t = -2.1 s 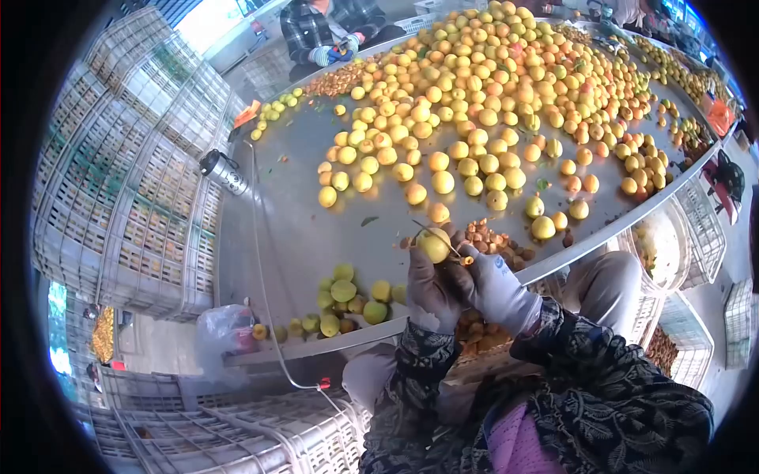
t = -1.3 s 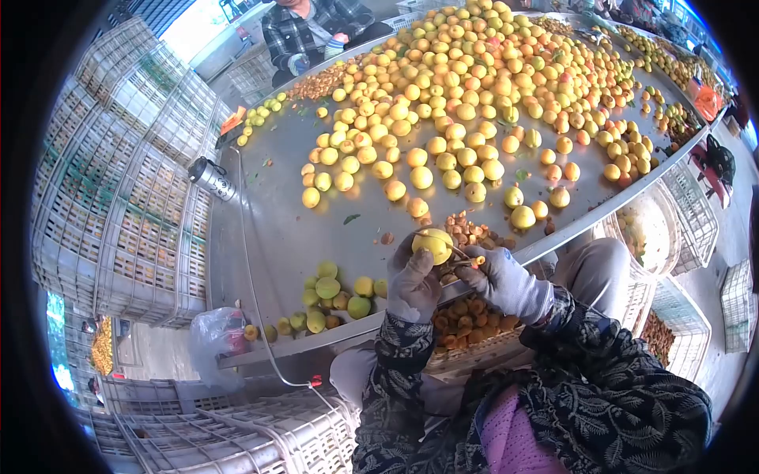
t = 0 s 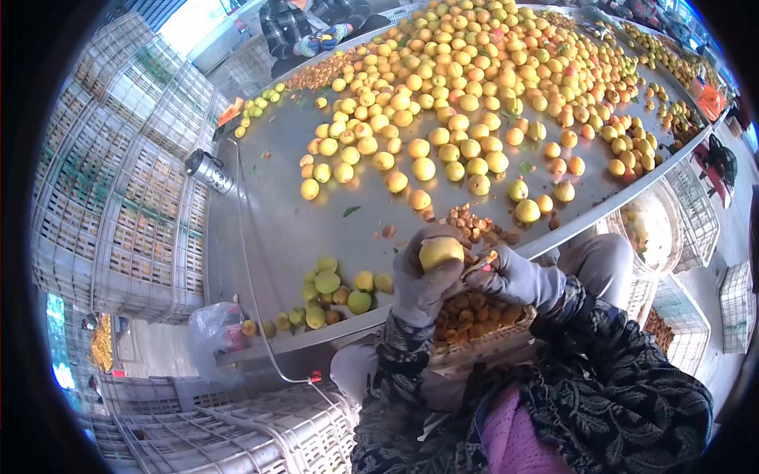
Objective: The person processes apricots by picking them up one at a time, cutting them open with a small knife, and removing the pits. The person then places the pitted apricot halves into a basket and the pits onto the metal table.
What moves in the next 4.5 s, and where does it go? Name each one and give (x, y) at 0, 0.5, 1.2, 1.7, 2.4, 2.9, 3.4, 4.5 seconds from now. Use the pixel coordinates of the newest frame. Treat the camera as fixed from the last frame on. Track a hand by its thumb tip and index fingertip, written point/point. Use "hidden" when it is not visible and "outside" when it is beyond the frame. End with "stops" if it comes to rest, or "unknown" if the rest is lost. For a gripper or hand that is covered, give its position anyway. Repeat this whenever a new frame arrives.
small curved knife with red handle: (477, 262) (468, 195) (440, 209) (471, 156) (489, 209) (443, 189) (457, 142) (491, 144)
yellow apricot: (441, 254) (440, 243) (440, 253) (441, 260) (480, 264) (436, 247) (433, 254) (428, 242)
left hand: (462, 264)/(455, 234) (461, 245)/(445, 230) (419, 240)/(424, 234) (420, 235)/(452, 246) (487, 269)/(482, 266) (448, 246)/(440, 232) (429, 235)/(431, 232) (440, 237)/(438, 229)
right hand: (472, 277)/(465, 287) (470, 216)/(455, 218) (423, 222)/(428, 223) (449, 190)/(444, 189) (475, 235)/(476, 243) (436, 211)/(436, 213) (422, 162)/(413, 174) (469, 165)/(465, 170)

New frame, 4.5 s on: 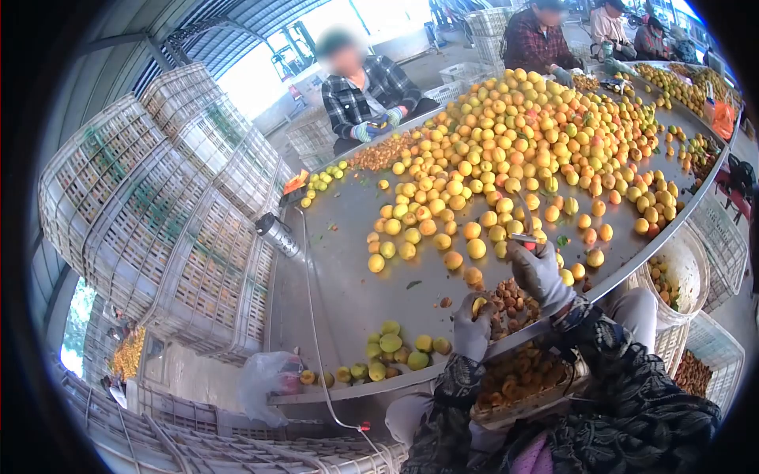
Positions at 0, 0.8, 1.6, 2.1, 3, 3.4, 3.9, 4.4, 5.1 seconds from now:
small curved knife with red handle: (528, 228) (568, 257) (505, 275) (499, 292) (485, 295) (475, 296) (483, 305) (486, 300) (505, 312)
yellow apricot: (480, 308) (521, 331) hidden hidden hidden hidden hidden hidden hidden
yellow apricot: (566, 277) (563, 273) (479, 295) (476, 307) (469, 307) (466, 307) (462, 302) (472, 296) (481, 303)
left hand: (490, 304)/(488, 298) (534, 334)/(538, 325) (463, 300)/(477, 281) (455, 299)/(480, 292) (447, 303)/(474, 298) (449, 301)/(461, 298) (434, 303)/(465, 291) (451, 300)/(479, 288) (474, 313)/(485, 292)
right hand: (511, 245)/(509, 250) (563, 283)/(568, 265) (497, 304)/(496, 284) (503, 309)/(488, 305) (489, 310)/(483, 307) (477, 309)/(479, 308) (485, 319)/(480, 297) (485, 314)/(482, 300) (498, 328)/(497, 322)

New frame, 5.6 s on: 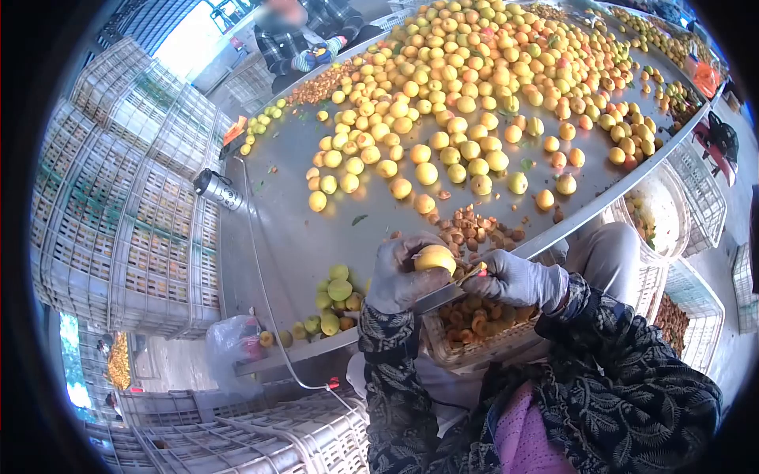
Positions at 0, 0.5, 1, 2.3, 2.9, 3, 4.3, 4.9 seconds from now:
small curved knife with red handle: (470, 273) (476, 265) (479, 257) (495, 190) (483, 200) (470, 206) (497, 211) (480, 156)
yellow apricot: (435, 261) (445, 256) (450, 251) (430, 245) (464, 248) (452, 245) (483, 254) (452, 265)
left hand: (446, 272)/(445, 243) (442, 255)/(446, 236) (460, 253)/(453, 233) (435, 242)/(434, 230) (480, 255)/(454, 227) (455, 254)/(450, 231) (494, 262)/(489, 251) (421, 239)/(453, 239)
right hand: (470, 284)/(464, 291) (473, 283)/(469, 285) (477, 283)/(465, 289) (497, 205)/(484, 235) (470, 218)/(460, 219) (459, 229)/(456, 227) (483, 232)/(476, 226) (448, 181)/(440, 193)

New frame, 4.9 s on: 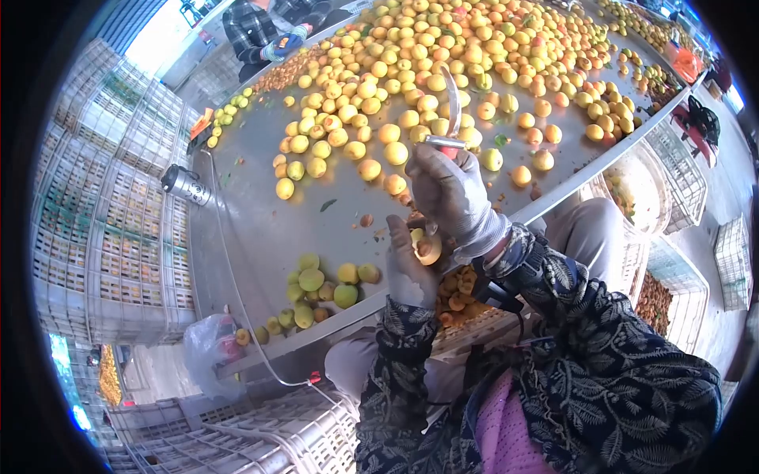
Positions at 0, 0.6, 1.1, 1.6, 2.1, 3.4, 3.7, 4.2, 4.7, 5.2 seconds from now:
small curved knife with red handle: (453, 128) (404, 160) (448, 130) (383, 169) (375, 196) (400, 183) (409, 160) (439, 137) (423, 131) (385, 167)
yellow apricot: (427, 246) (433, 263) (422, 242) hidden hidden hidden hidden (435, 246) (416, 238) (406, 234)
left hand: (392, 220)/(427, 219) (451, 249)/(427, 223) (403, 227)/(414, 223) (412, 229)/(404, 216) (443, 254)/(416, 228) (403, 226)/(420, 218) (398, 225)/(416, 220) (402, 215)/(421, 234) (403, 214)/(420, 230) (389, 223)/(411, 223)
right hand: (418, 156)/(411, 169) (390, 193)/(399, 218) (417, 145)/(413, 154) (369, 195)/(366, 200) (370, 232)/(368, 237) (380, 210)/(378, 211) (381, 188)/(379, 195) (412, 155)/(411, 170) (390, 158)/(387, 170) (369, 192)/(365, 190)

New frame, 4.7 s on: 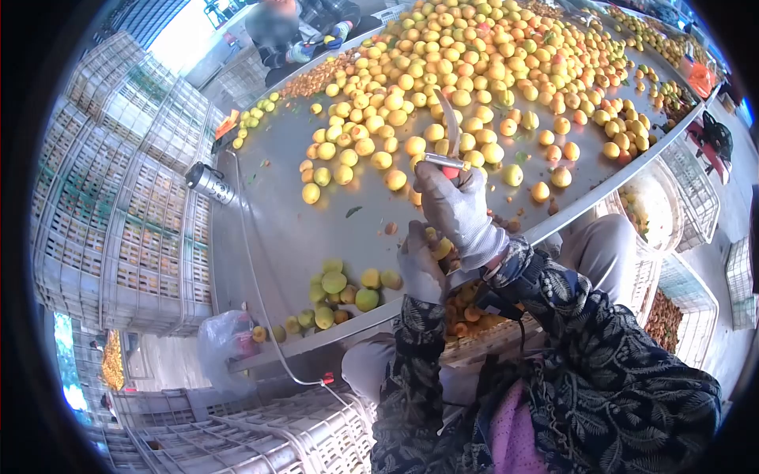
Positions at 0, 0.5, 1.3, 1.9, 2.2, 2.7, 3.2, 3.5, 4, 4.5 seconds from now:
small curved knife with red handle: (452, 146) (415, 177) (450, 122) (533, 144) (539, 177) (446, 191) (436, 218) (434, 222) (437, 210) (435, 234)
yellow apricot: (440, 246) (431, 243) (418, 237) (474, 275) hidden hidden hidden hidden hidden hidden
small orange apricot: (540, 191) (540, 191) (540, 191) (540, 191) (538, 188) (425, 218) (413, 239) (416, 244) (403, 230) (413, 228)
left hand: (430, 223)/(444, 238) (414, 231)/(435, 232) (415, 233)/(419, 224) (463, 251)/(474, 246) (468, 239)/(475, 236) (403, 215)/(427, 203) (388, 227)/(421, 221) (428, 238)/(425, 228) (382, 226)/(403, 218) (392, 233)/(420, 216)
right hand: (421, 170)/(418, 181) (399, 200)/(395, 199) (425, 147)/(425, 169) (528, 167)/(529, 161) (542, 206)/(547, 183) (448, 218)/(439, 204) (444, 235)/(432, 237) (437, 244)/(429, 242) (442, 227)/(450, 221) (446, 255)/(437, 217)

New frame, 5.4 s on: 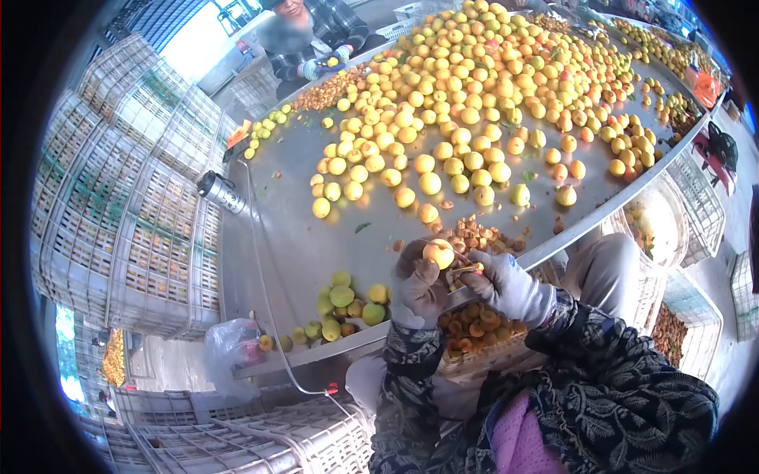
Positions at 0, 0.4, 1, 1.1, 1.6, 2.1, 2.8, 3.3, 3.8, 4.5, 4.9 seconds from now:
small curved knife with red handle: (465, 263) (467, 273) (470, 267) (468, 268) (475, 211) (441, 211) (453, 212) (449, 218) (467, 193) (414, 213) (415, 208)
small orange apricot: (438, 254) (435, 261) (444, 253) (442, 255) (438, 258) (444, 257) (456, 254) (440, 266) (470, 313) hidden hidden
left hand: (433, 264)/(438, 239) (447, 270)/(443, 247) (456, 267)/(444, 238) (451, 266)/(444, 241) (456, 264)/(445, 249) (467, 258)/(444, 239) (423, 250)/(435, 248) (421, 247)/(445, 253) (471, 283)/(474, 274) (464, 274)/(467, 265) (462, 276)/(464, 264)
right hand: (464, 277)/(466, 270) (469, 287)/(463, 278) (468, 282)/(462, 291) (467, 283)/(461, 292) (472, 231)/(462, 241) (444, 231)/(434, 242) (458, 229)/(448, 238) (441, 244)/(437, 235) (467, 213)/(465, 219) (422, 227)/(417, 210) (422, 217)/(420, 204)

